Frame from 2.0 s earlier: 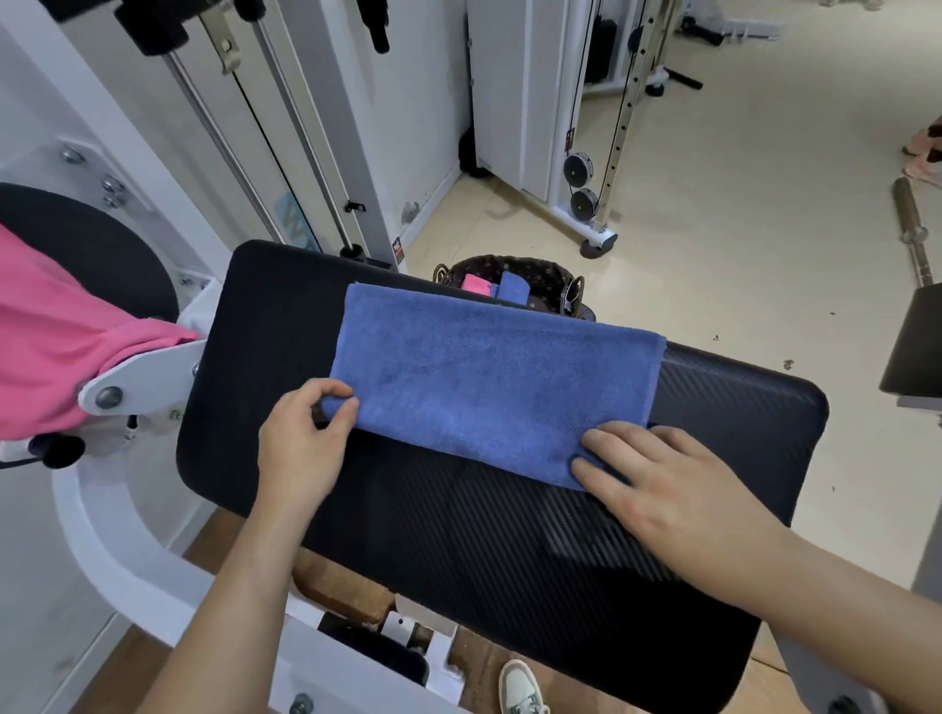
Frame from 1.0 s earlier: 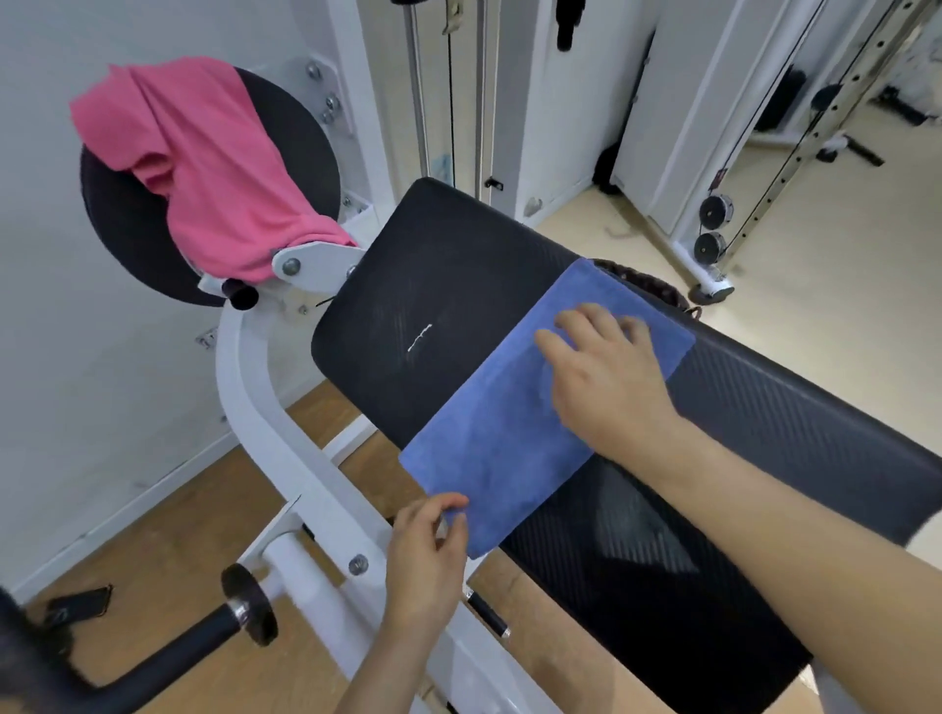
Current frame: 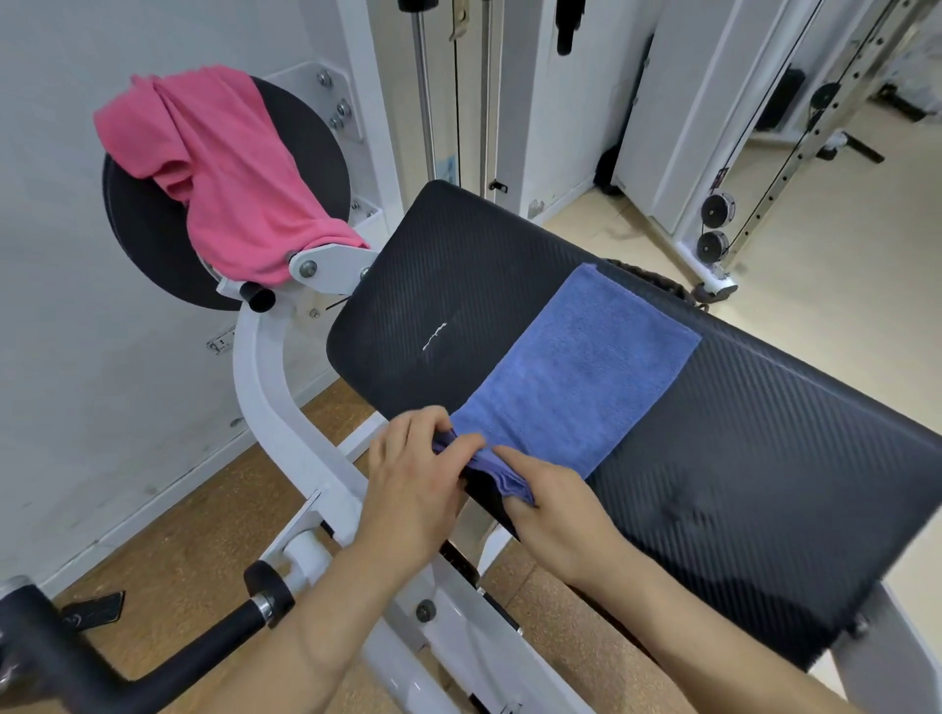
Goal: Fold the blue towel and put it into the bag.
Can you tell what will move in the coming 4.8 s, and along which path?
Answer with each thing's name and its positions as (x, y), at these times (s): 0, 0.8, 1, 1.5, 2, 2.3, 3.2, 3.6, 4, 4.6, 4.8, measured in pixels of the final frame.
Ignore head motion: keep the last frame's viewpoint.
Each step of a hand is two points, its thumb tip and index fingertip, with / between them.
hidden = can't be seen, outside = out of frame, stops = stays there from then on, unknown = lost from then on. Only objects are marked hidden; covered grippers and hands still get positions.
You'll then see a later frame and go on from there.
blue towel: (571, 380) (535, 428) (533, 426) (537, 423) (544, 424) (542, 416) (545, 413) (547, 407) (542, 466) (537, 457) (538, 448)
left hand: (450, 484)/(473, 447) (513, 373)/(514, 369) (518, 359)/(518, 356) (519, 344)/(512, 340) (519, 346)/(511, 325) (581, 445)/(569, 382) (507, 480)/(539, 452) (506, 440)/(526, 420) (495, 498)/(510, 496) (497, 442)/(495, 435) (494, 429)/(491, 424)
right hand: (514, 490)/(483, 471) (595, 423)/(578, 401) (606, 399)/(592, 376) (610, 383)/(608, 372) (595, 362)/(604, 369) (595, 370)/(609, 340) (565, 499)/(563, 472) (573, 466)/(574, 442) (578, 509)/(586, 514) (570, 477)/(574, 440) (592, 433)/(598, 411)

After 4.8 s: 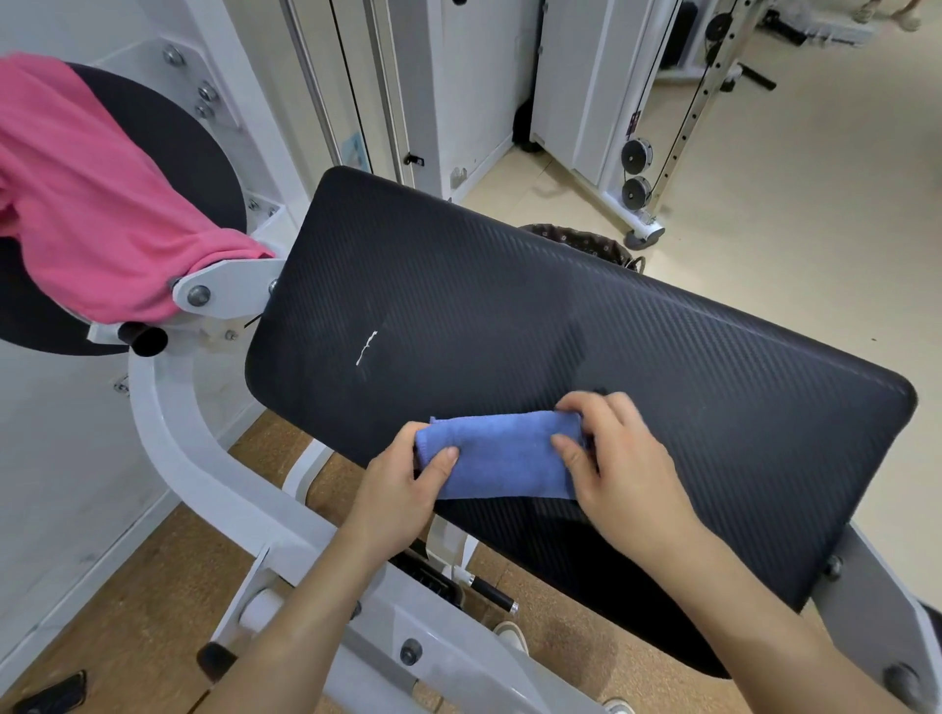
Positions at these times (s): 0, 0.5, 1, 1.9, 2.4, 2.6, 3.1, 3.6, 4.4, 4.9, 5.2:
blue towel: (500, 456) (507, 450) (512, 443) outside hidden hidden hidden outside outside (807, 123) (682, 186)
left hand: (450, 443)/(446, 438) (474, 484)/(489, 446) (472, 472)/(486, 434) outside/(743, 532) outside outside unknown
right hand: (555, 431)/(557, 406) (577, 444)/(561, 426) (578, 479)/(553, 422) (782, 711)/(749, 623) outside outside unknown

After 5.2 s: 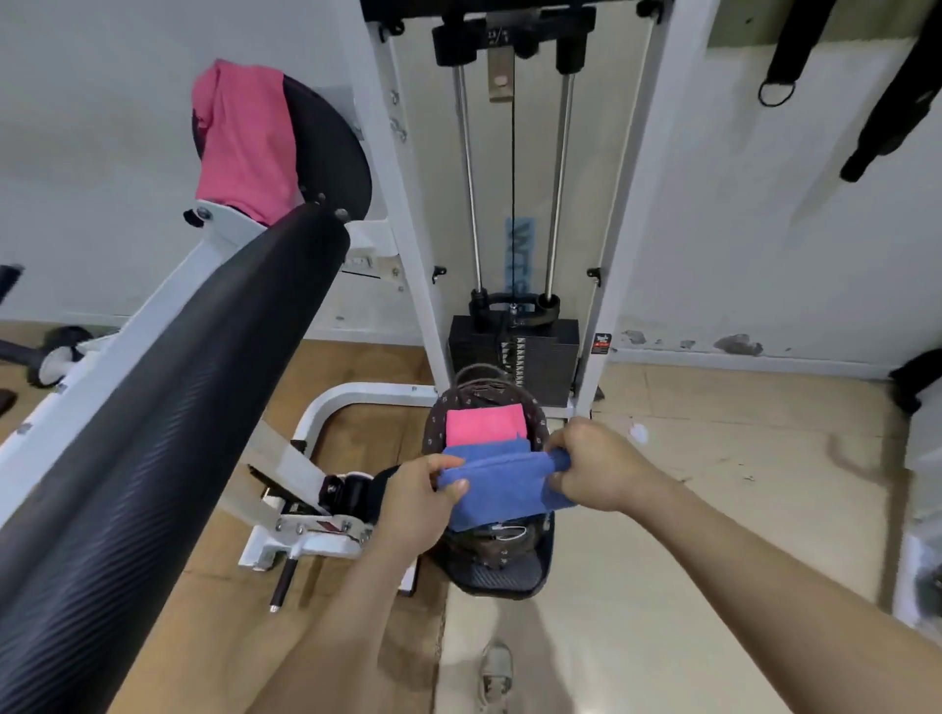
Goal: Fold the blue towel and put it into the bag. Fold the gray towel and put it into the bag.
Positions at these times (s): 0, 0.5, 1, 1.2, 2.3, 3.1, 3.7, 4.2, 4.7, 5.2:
blue towel: (503, 489) (483, 485) (488, 496) (487, 491) (509, 439) hidden hidden hidden hidden hidden
left hand: (463, 483)/(462, 468) (442, 480)/(448, 485) (446, 488)/(455, 490) (439, 514)/(462, 478) (537, 335)/(561, 329) outside outside outside outside outside
right hand: (557, 476)/(559, 473) (521, 470)/(517, 469) (509, 466)/(504, 471) (501, 431)/(503, 445) (681, 305)/(652, 309) outside outside outside outside outside

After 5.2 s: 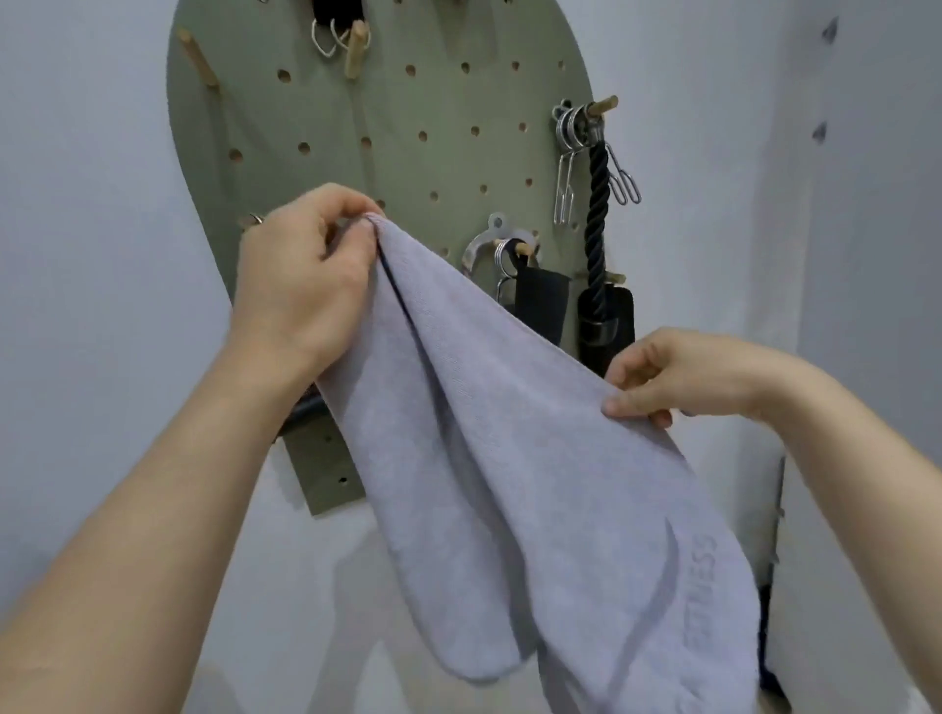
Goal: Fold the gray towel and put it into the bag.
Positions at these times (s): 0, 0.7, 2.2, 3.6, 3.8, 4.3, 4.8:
left hand: (369, 224)/(395, 226) outside unknown
right hand: (605, 419)/(615, 419) outside unknown

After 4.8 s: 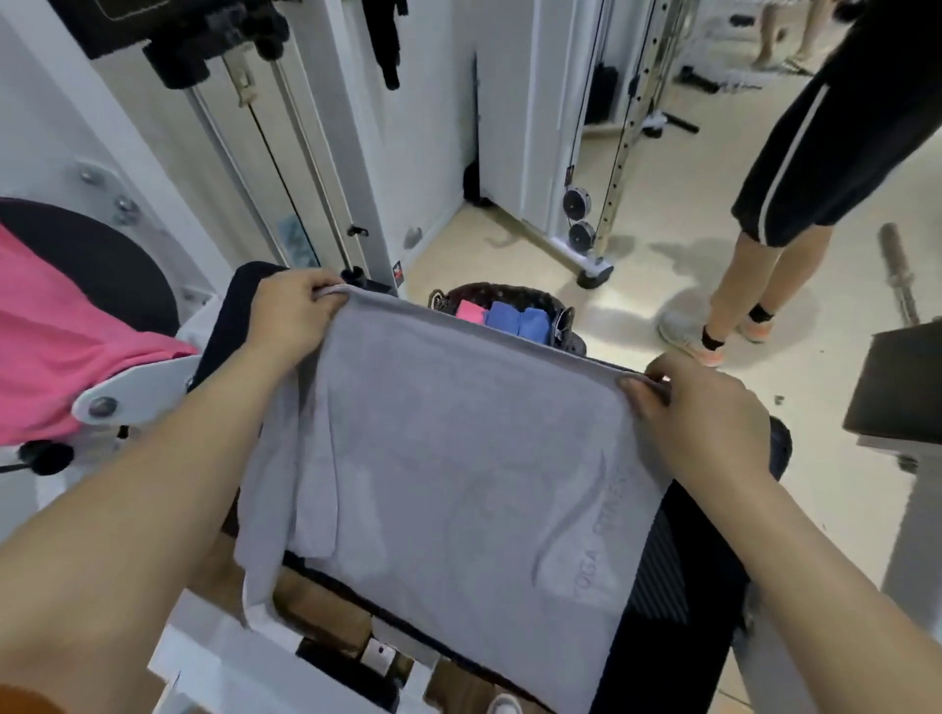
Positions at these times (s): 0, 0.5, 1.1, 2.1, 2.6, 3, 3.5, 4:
gray towel: (456, 478) (455, 467) (496, 491) (510, 508) (480, 497) (408, 478) (342, 452) (334, 413)
left hand: (341, 289)/(348, 290) (590, 598)/(555, 585) (649, 654)/(633, 664) (670, 653)/(672, 590) (287, 509)/(295, 498) (257, 497)/(244, 502) (183, 429)/(192, 409) (183, 447)/(180, 438)
right hand: (628, 368)/(648, 384) (641, 394)/(659, 398) (696, 391)/(705, 399) (681, 478)/(679, 429) (319, 422)/(319, 392) (286, 376)/(278, 373) (257, 373)/(260, 378) (270, 261)/(279, 265)

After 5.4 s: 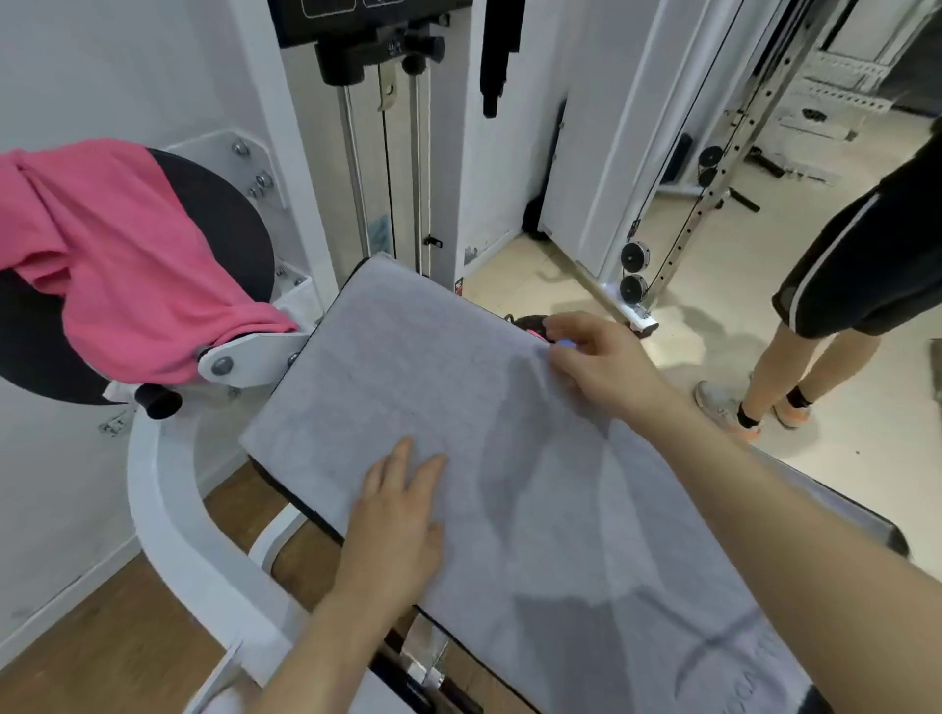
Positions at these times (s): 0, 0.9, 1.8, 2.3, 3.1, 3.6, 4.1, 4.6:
gray towel: (523, 493) (600, 525) (517, 494) (405, 429) (402, 410) (347, 432) (434, 573) (512, 515)
left hand: (441, 518)/(444, 450) outside (441, 606)/(444, 593) (237, 464)/(244, 453) (246, 438)/(239, 432) (136, 454)/(142, 446) (187, 321)/(203, 305) (445, 329)/(454, 318)
right hand: (555, 348)/(543, 330) (825, 695)/(720, 585) (601, 357)/(619, 356) (401, 256)/(418, 278) (369, 257)/(373, 254) (408, 257)/(394, 265) (618, 470)/(610, 483) (693, 456)/(670, 453)

